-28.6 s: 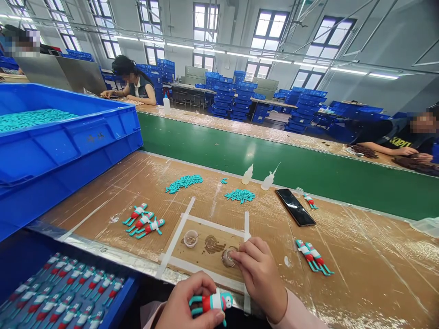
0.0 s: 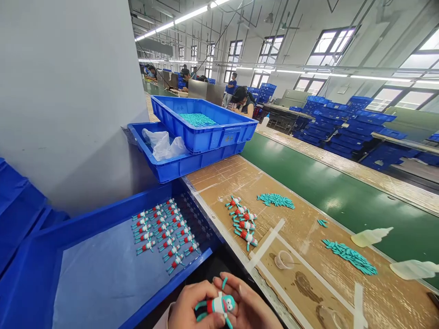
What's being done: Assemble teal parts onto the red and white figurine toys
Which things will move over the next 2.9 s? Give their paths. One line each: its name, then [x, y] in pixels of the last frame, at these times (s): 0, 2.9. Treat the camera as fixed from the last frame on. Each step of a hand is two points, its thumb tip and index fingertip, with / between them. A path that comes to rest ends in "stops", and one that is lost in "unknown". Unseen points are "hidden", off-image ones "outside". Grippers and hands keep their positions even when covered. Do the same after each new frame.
right hand: [239, 293]/[225, 279] [337, 321]/outside

